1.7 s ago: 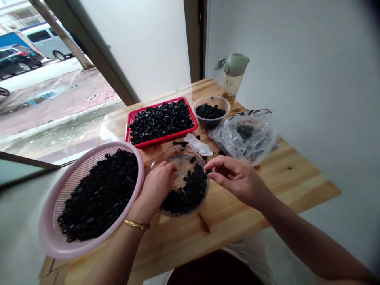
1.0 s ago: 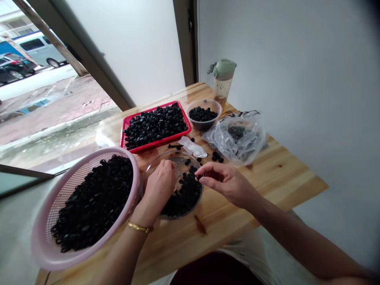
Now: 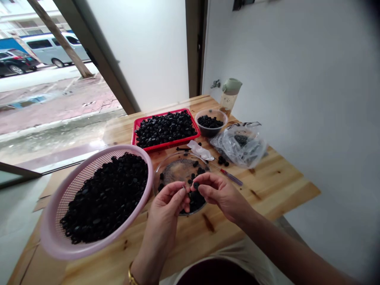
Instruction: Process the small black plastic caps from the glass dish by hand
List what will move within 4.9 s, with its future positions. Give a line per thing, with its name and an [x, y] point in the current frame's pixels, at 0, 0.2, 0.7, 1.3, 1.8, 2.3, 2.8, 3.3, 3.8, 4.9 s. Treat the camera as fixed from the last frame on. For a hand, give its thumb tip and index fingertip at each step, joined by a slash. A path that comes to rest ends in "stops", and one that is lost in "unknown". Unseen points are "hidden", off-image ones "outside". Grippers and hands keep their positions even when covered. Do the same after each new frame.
small black plastic cap: [196, 186] [198, 185] [196, 192] [192, 195] [189, 196] [187, 200] [182, 202] [190, 195] [186, 203] [190, 201]
tiny metal spring: [187, 187] [191, 187] [193, 193] [188, 196] [185, 198] [183, 201] hidden hidden hidden hidden
left hand: [188, 189]/[185, 185] [190, 189]/[190, 188] [194, 193]/[185, 181] [188, 195]/[180, 184] [181, 201]/[178, 188] [180, 202]/[176, 190] [179, 205]/[178, 193] [136, 194]/[141, 185] [131, 191]/[131, 194] [183, 208]/[183, 197]
right hand: [197, 187]/[194, 183] [199, 186]/[196, 182] [197, 197]/[195, 189] [192, 200]/[191, 192] [189, 201]/[188, 194] [186, 203]/[187, 196] [186, 206]/[181, 205] [187, 199]/[187, 192] [184, 206]/[183, 202] [190, 203]/[189, 197]

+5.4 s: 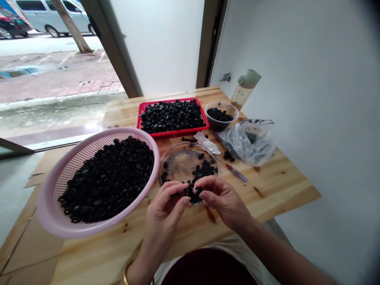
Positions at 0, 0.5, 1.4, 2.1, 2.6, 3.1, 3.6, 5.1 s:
small black plastic cap: [198, 192] [197, 194] [190, 201] [188, 209] [185, 208] [184, 210] [192, 214] hidden
black plastic ring housing: [188, 192] [185, 195] [187, 202] [186, 210] [183, 210] [183, 212] [190, 215] hidden
left hand: [188, 197]/[190, 188] [186, 197]/[185, 190] [188, 206]/[185, 198] [185, 214]/[185, 208] [180, 213]/[185, 208] [180, 216]/[183, 209] [189, 217]/[191, 211] [168, 204]/[175, 196]
right hand: [199, 194]/[197, 187] [196, 196]/[196, 191] [192, 207]/[189, 203] [190, 216]/[188, 212] [187, 213]/[186, 213] [188, 216]/[184, 214] [194, 230]/[190, 206] [184, 158]/[181, 161]

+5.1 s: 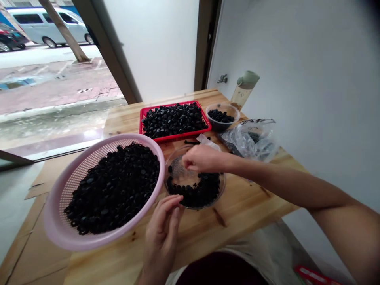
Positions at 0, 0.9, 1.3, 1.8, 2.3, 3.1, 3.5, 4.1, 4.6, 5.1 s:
small black plastic cap: hidden [218, 168] [223, 178] [217, 188] [211, 196] [213, 192] [210, 198] [215, 192] [213, 195] [215, 195]
black plastic ring housing: hidden hidden hidden hidden hidden hidden [195, 195] [204, 194] [205, 198] [206, 200]
left hand: [177, 210]/[183, 201] [190, 173]/[193, 179] [213, 184]/[212, 186] [212, 190]/[213, 193] [204, 199]/[212, 203] [151, 159]/[154, 158] [196, 197]/[201, 194] [206, 199]/[208, 191] [206, 203]/[207, 196] [206, 204]/[206, 198]
right hand: [188, 162]/[185, 165] [219, 172]/[213, 167] [225, 183]/[219, 176] [217, 192]/[215, 187] [213, 201]/[209, 197] [213, 192]/[211, 190] [211, 200]/[208, 193] [217, 195]/[213, 189] [215, 199]/[211, 191] [216, 199]/[214, 192]

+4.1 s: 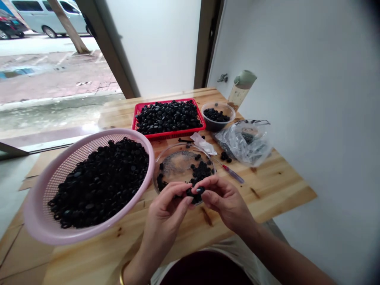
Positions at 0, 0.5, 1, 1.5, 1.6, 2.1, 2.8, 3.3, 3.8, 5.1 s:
small black plastic cap: [200, 191] [199, 194] [201, 194] [206, 194] [205, 193] [203, 195] [192, 204] [188, 208] [186, 209] [187, 212]
black plastic ring housing: [189, 192] [190, 197] [191, 198] [189, 199] [189, 199] [190, 201] [186, 206] [185, 209] [184, 210] [184, 213]
left hand: [191, 197]/[194, 190] [190, 202]/[191, 195] [190, 203]/[192, 197] [189, 204]/[189, 196] [189, 204]/[189, 196] [190, 206]/[190, 198] [185, 211]/[183, 199] [185, 214]/[187, 206] [184, 214]/[184, 206] [184, 216]/[180, 206]
right hand: [202, 194]/[199, 188] [199, 198]/[197, 190] [201, 198]/[200, 191] [205, 199]/[207, 193] [204, 199]/[206, 193] [204, 197]/[201, 192] [195, 209]/[190, 205] [192, 214]/[186, 211] [191, 214]/[185, 211] [192, 217]/[189, 216]

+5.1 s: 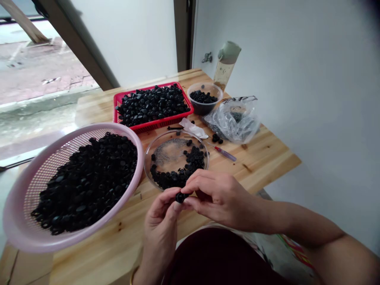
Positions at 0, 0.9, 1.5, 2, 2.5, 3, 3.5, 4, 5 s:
small black plastic cap: [182, 196] [182, 196] [180, 198] [180, 201] [190, 216] [187, 216] [182, 212] [170, 208] hidden
black plastic ring housing: [179, 198] [179, 198] [178, 199] [179, 202] [187, 218] [185, 217] [181, 213] [169, 208] hidden
left hand: [179, 201]/[175, 192] [178, 202]/[174, 194] [178, 203]/[177, 197] [178, 207]/[179, 199] [184, 217]/[189, 212] [183, 219]/[188, 212] [181, 215]/[184, 209] [171, 211]/[168, 197] [162, 209]/[168, 198]
right hand: [187, 200]/[183, 199] [186, 200]/[184, 201] [183, 202]/[178, 199] [182, 206]/[179, 203] [194, 233]/[184, 210] [191, 232]/[189, 213] [180, 221]/[186, 212] [169, 217]/[173, 207] [144, 121]/[144, 117]

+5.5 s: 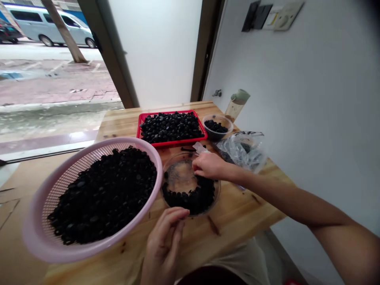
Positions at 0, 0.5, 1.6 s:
small black plastic cap: hidden [206, 166] [216, 188]
left hand: [181, 223]/[189, 216] [188, 185]/[191, 186] [209, 187]/[205, 188]
right hand: [196, 172]/[196, 173] [208, 168]/[204, 166] [219, 192]/[214, 187]

